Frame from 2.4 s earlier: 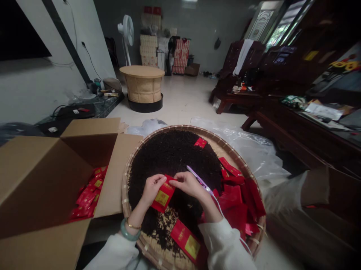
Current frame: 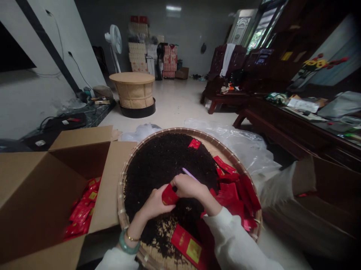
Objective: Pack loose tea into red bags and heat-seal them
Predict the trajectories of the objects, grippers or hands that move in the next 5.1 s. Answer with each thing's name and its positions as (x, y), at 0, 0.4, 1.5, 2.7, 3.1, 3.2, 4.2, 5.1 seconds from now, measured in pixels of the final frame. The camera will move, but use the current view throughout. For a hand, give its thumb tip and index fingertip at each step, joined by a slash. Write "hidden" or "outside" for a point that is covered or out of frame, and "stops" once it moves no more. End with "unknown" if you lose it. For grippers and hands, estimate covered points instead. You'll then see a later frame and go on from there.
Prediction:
red tea bag with gold label: (169, 195) (165, 191) (165, 191) (165, 198) (161, 189) (161, 190) (165, 198) (162, 204)
purple corded heat sealer: (191, 175) (191, 175) (191, 175) (191, 175) (187, 178) (187, 178) (170, 181) (166, 182)
left hand: (173, 206)/(174, 192) (172, 199)/(171, 187) (172, 198)/(169, 189) (176, 198)/(172, 191) (170, 188)/(165, 182) (170, 189)/(165, 182) (176, 200)/(174, 192) (163, 181)/(165, 180)
right hand: (178, 193)/(170, 195) (171, 187)/(167, 184) (167, 189)/(172, 187) (165, 174)/(166, 178) (186, 184)/(187, 172) (186, 183)/(187, 173) (170, 183)/(166, 180) (166, 186)/(162, 183)

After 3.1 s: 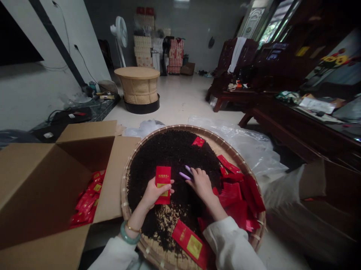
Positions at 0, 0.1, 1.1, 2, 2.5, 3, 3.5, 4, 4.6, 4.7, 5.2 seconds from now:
red tea bag with gold label: (163, 185) (163, 186) (167, 194) (164, 199) (164, 200) (164, 200) (164, 199) (165, 192) (165, 196) (164, 196) (150, 169)
purple corded heat sealer: (191, 175) (191, 175) (174, 178) (169, 178) (170, 179) (170, 179) (169, 179) (179, 170) (190, 176) stops
left hand: (172, 184)/(168, 178) (172, 185)/(168, 179) (178, 196)/(176, 189) (165, 178)/(167, 176) (166, 178)/(167, 176) (165, 178)/(167, 176) (166, 177)/(167, 175) (169, 181)/(167, 175) (165, 176)/(163, 183) (165, 176)/(164, 184) (149, 171)/(153, 168)
right hand: (188, 181)/(190, 169) (188, 180)/(189, 170) (173, 180)/(168, 176) (168, 182)/(164, 179) (167, 182)/(164, 179) (167, 182)/(164, 179) (167, 182)/(164, 179) (178, 173)/(175, 168) (165, 178)/(168, 182) (165, 178)/(167, 183) (169, 159)/(164, 156)

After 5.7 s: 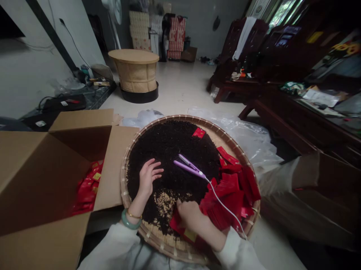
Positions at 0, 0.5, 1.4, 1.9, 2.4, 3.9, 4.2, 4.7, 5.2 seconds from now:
red tea bag with gold label: (183, 227) (170, 173) (165, 166) (164, 181) (167, 167) (171, 175) (168, 176) (166, 170) (162, 167)
left hand: (156, 164)/(154, 159) (167, 169)/(165, 169) (160, 164)/(157, 161) (164, 168)/(164, 165) (162, 168)/(161, 165) (164, 178)/(172, 166) (166, 179)/(171, 167) (163, 174)/(165, 162) (162, 171)/(161, 160)
right hand: (182, 219)/(178, 207) (177, 167)/(176, 160) (172, 173)/(175, 172) (170, 171)/(164, 163) (176, 167)/(175, 171) (176, 165)/(161, 169) (173, 166)/(162, 173) (186, 168)/(181, 167) (164, 188)/(165, 168)

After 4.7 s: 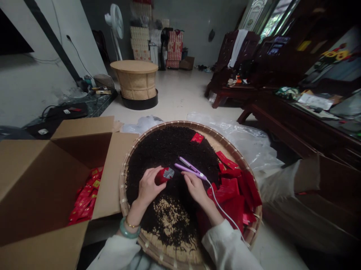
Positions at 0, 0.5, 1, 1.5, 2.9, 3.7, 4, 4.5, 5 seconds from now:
red tea bag with gold label: (164, 175) (160, 173) (160, 173) (160, 172) (159, 175) (153, 172) (155, 172) (154, 172) (165, 177)
handful of dark tea leaves: hidden hidden (171, 183) (185, 171) hidden hidden hidden hidden hidden
left hand: (162, 180)/(164, 168) (161, 176)/(159, 165) (160, 176)/(159, 165) (161, 176)/(160, 165) (160, 178)/(158, 165) (157, 173)/(149, 163) (159, 174)/(152, 163) (159, 175)/(152, 163) (168, 182)/(166, 172)
right hand: (185, 173)/(180, 172) (163, 195)/(165, 174) (165, 186)/(163, 181) (187, 160)/(181, 161) (186, 146)/(167, 148) (163, 175)/(160, 170) (172, 161)/(170, 157) (159, 171)/(157, 165) (167, 168)/(166, 172)

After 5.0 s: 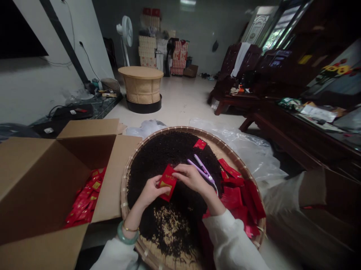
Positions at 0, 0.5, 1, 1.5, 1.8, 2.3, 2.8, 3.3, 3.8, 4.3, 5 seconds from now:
red tea bag with gold label: (168, 182) (166, 185) (170, 183) (171, 187) (172, 189) (169, 185) (169, 185) (171, 189) (172, 186) (168, 188) (166, 190)
left hand: (170, 188)/(168, 177) (171, 189)/(169, 181) (167, 187)/(170, 178) (175, 194)/(174, 187) (174, 195)/(176, 185) (172, 190)/(170, 181) (173, 191)/(171, 182) (177, 208)/(176, 184) (176, 201)/(174, 185) (170, 180)/(172, 179) (172, 184)/(171, 182)
right hand: (171, 174)/(169, 177) (180, 165)/(178, 167) (183, 177)/(176, 176) (183, 185)/(173, 184) (181, 188)/(178, 189) (180, 178)/(177, 179) (173, 188)/(170, 178) (172, 177)/(180, 182) (173, 178)/(178, 182) (172, 176)/(173, 167) (168, 180)/(173, 184)

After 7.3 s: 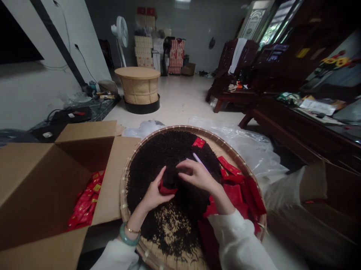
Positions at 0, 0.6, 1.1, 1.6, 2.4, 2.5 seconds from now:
red tea bag with gold label: (168, 186) (168, 196) (165, 188) (165, 189) (167, 194) (167, 194)
purple corded heat sealer: (201, 165) (201, 165) (196, 164) (183, 173) (173, 178) (173, 178)
left hand: (174, 196)/(165, 166) (175, 198)/(175, 186) (174, 192)/(173, 184) (175, 194)/(173, 187) (176, 198)/(171, 194) (176, 198)/(171, 194)
right hand: (179, 176)/(175, 172) (169, 182)/(170, 183) (193, 169)/(198, 158) (184, 180)/(180, 169) (173, 183)/(170, 179) (174, 183)/(171, 177)

